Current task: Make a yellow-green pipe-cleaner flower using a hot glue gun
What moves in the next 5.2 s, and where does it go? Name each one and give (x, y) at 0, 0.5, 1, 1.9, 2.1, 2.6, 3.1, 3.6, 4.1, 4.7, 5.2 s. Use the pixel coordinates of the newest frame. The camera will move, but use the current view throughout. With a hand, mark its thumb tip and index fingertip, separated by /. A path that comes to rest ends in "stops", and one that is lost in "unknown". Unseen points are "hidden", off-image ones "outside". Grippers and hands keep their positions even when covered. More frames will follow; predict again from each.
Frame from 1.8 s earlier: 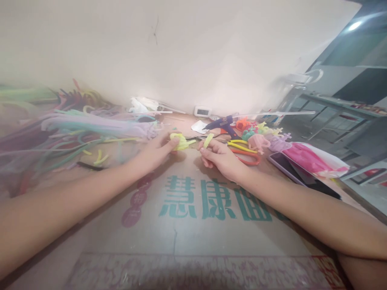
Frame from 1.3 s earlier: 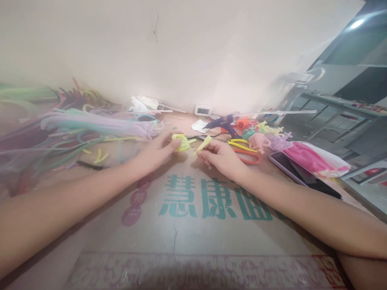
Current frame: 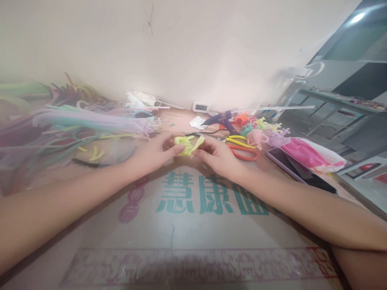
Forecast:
yellow-green pipe-cleaner petal: (198, 143) (194, 142) (190, 142) (177, 145) (178, 149) (178, 149) (177, 149) (178, 151) (179, 152) (179, 150) (178, 149)
left hand: (185, 145)/(184, 138) (188, 148)/(185, 140) (185, 146)/(184, 138) (184, 154)/(183, 138) (183, 156)/(185, 143) (181, 149)/(183, 142) (183, 150)/(178, 150) (183, 152)/(177, 153) (189, 156)/(186, 141) (185, 153)/(184, 144) (185, 152)/(180, 147)

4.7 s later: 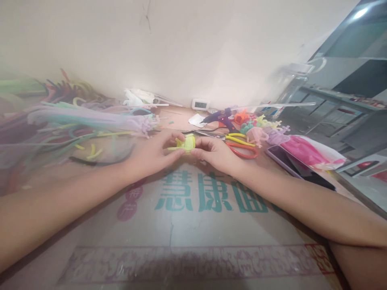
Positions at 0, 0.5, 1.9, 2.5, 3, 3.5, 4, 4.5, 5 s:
right hand: (188, 151)/(191, 153) (188, 149)/(193, 155) (199, 147)/(195, 142) (194, 142)/(193, 149) (188, 152)/(191, 154) (193, 147)/(193, 155) (194, 149)/(193, 143) (194, 146)/(194, 148) (196, 149)/(192, 144)

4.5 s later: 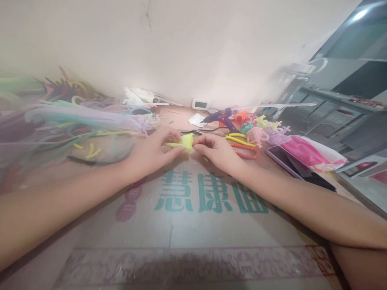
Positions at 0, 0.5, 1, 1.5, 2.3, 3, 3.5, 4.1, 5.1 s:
right hand: (194, 146)/(195, 148) (196, 149)/(192, 144) (201, 151)/(193, 144) (202, 149)/(194, 145) (199, 149)/(197, 146) (199, 149)/(193, 141) (201, 150)/(199, 147) (200, 146)/(198, 144) (190, 150)/(190, 153)

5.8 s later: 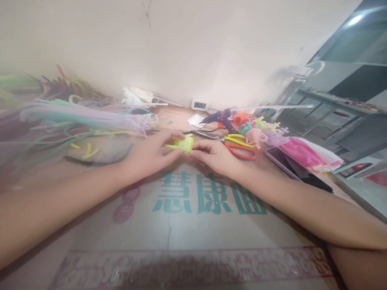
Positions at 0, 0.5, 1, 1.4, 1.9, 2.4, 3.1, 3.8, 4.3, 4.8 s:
left hand: (183, 150)/(184, 140) (180, 144)/(179, 135) (181, 144)/(178, 136) (181, 144)/(179, 136) (182, 145)/(179, 136) (181, 145)/(179, 136) (181, 146)/(180, 136) (181, 146)/(180, 137) (187, 154)/(185, 136) (186, 150)/(180, 128)
right hand: (189, 154)/(188, 158) (193, 150)/(197, 145) (200, 153)/(199, 147) (200, 149)/(199, 146) (193, 143)/(194, 147) (197, 148)/(196, 152) (197, 149)/(195, 151) (189, 148)/(187, 150) (188, 154)/(193, 154) (188, 151)/(189, 151)

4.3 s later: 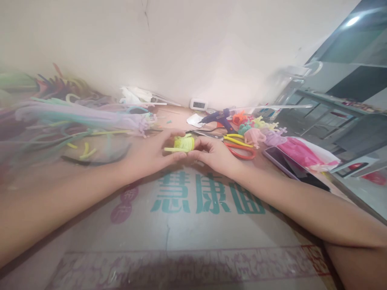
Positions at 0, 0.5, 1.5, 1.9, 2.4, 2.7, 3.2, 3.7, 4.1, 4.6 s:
yellow-green pipe-cleaner flower: (184, 144) (184, 142) (183, 142) (183, 145) (183, 144) (183, 143) (177, 135) (178, 137) stops
left hand: (186, 153)/(184, 135) (185, 150)/(179, 127) (183, 153)/(181, 128) (183, 152)/(182, 140) (187, 154)/(183, 136) (186, 152)/(183, 138) (180, 142)/(176, 126) (182, 146)/(177, 128) stops
right hand: (187, 154)/(192, 153) (187, 150)/(188, 151) (187, 153)/(187, 154) (186, 152)/(189, 153) (187, 152)/(191, 157) (187, 153)/(187, 155) (190, 152)/(187, 147) (192, 155)/(190, 146) (195, 152)/(194, 147) (192, 142)/(192, 144)

